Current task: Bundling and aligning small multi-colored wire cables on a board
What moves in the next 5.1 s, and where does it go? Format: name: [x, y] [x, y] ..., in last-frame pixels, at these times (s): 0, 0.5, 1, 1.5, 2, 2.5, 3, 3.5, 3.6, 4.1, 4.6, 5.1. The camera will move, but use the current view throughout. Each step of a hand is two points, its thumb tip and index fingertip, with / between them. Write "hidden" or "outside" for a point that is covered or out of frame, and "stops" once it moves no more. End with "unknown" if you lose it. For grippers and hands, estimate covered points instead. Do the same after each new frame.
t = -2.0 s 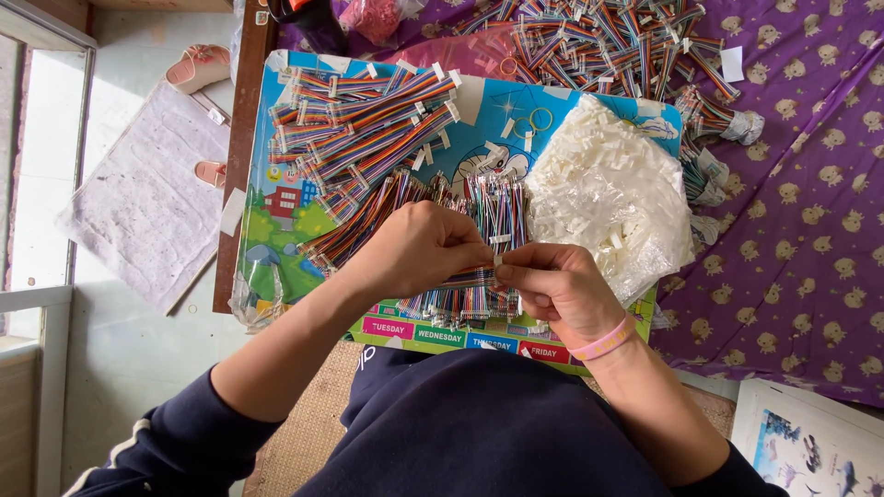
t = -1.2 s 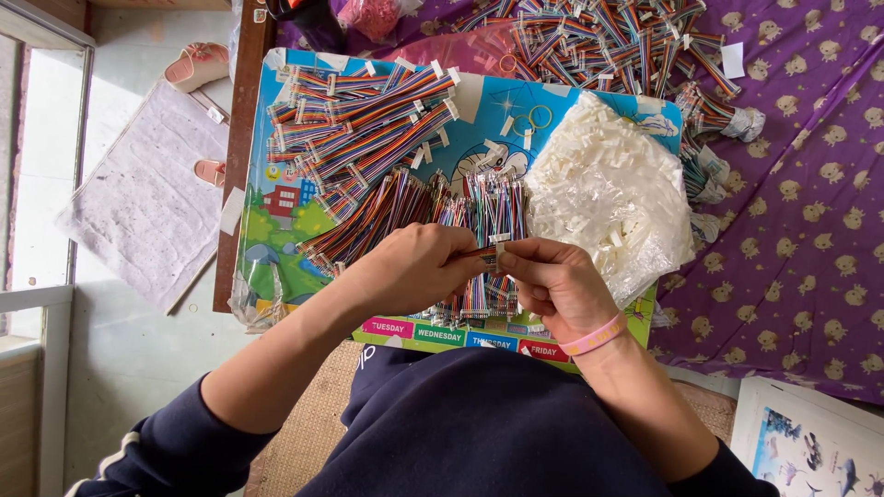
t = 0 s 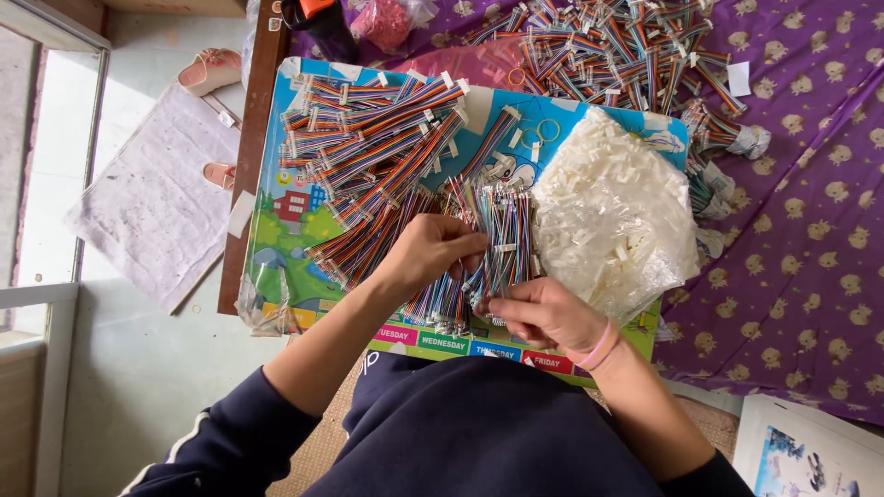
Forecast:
multicolored ribbon cable: [479, 273] [476, 204] [462, 244] [463, 310] [465, 306] [462, 307] [463, 310] [465, 295] [458, 297] [472, 310] [437, 320] [420, 304]
left hand: [487, 240]/[481, 259] [500, 265]/[502, 284] [455, 177]/[472, 186] [513, 266]/[510, 275] [514, 274]/[511, 283] [511, 271]/[507, 287] [517, 274]/[512, 288] [504, 266]/[502, 282] [500, 259]/[498, 274] [519, 269]/[520, 288] [496, 319]/[496, 322] [484, 306]/[482, 310]
right hand: [491, 310]/[488, 323] [494, 293]/[494, 315] [469, 325]/[472, 346] [514, 245]/[501, 241] [512, 235]/[505, 253] [516, 239]/[502, 257] [516, 242]/[504, 269] [526, 228]/[516, 279] [536, 227]/[503, 236] [522, 245]/[507, 227] [498, 281]/[486, 264] [508, 289]/[493, 277]

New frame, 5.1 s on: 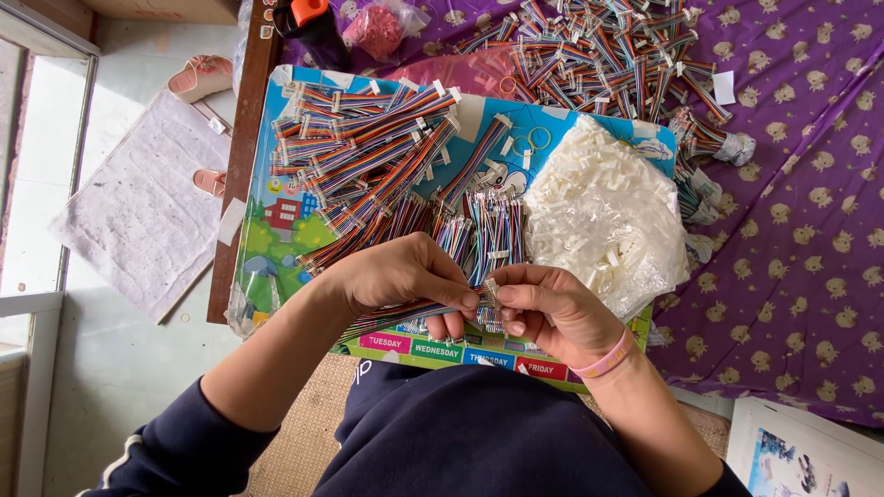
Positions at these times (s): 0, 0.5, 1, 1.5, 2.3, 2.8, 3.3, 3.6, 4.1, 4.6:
multicolored ribbon cable: [414, 311] [412, 311] [412, 318] [413, 324] [446, 305] [478, 286] [388, 270] [452, 159] [442, 149] [442, 149]
multicolored ribbon cable: hidden hidden hidden hidden hidden hidden hidden hidden [445, 288] [465, 279]
left hand: [479, 312]/[476, 316] [477, 314]/[474, 318] [475, 314]/[472, 320] [480, 313]/[472, 324] [471, 300]/[466, 323] [479, 278]/[469, 296] [483, 281]/[469, 288] [457, 188]/[453, 171] [429, 295]/[410, 319] [456, 290]/[483, 308]
right hand: [502, 295]/[487, 283] [503, 298]/[489, 286] [496, 303]/[487, 295] [494, 300]/[489, 296] [480, 291]/[481, 283] [491, 288]/[488, 281] [499, 281]/[491, 274] [541, 240]/[510, 255] [448, 310]/[459, 345] [474, 316]/[491, 333]

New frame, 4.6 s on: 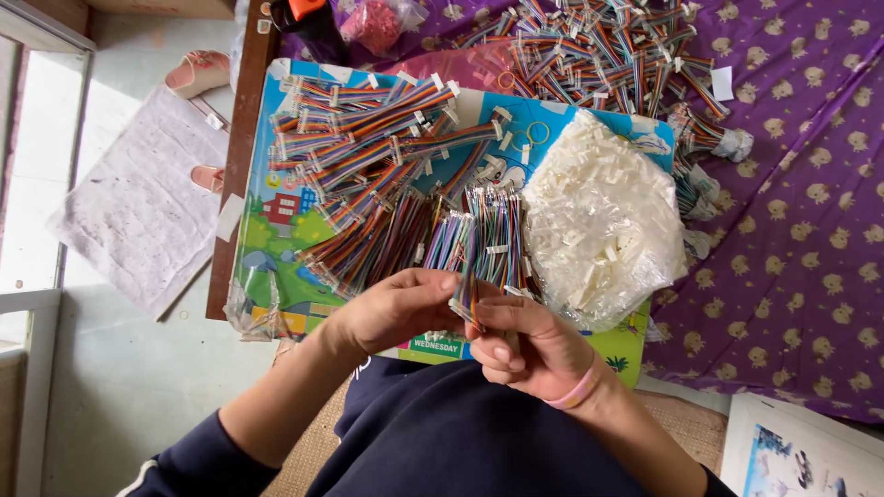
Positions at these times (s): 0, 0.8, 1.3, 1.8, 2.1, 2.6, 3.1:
multicolored ribbon cable: [468, 273] [462, 263] [485, 226] [459, 234] [466, 240] [468, 320] [466, 311]
left hand: [460, 284]/[487, 302] [467, 294]/[498, 300] [505, 302]/[516, 315] [477, 254]/[488, 267] [471, 225]/[488, 227] [513, 270]/[507, 286] [514, 274]/[511, 286]
right hand: [478, 310]/[495, 327] [489, 318]/[487, 342] [488, 301]/[488, 323] [478, 325]/[496, 345] [487, 321]/[520, 347] [517, 244]/[500, 257] [520, 238]/[506, 249]

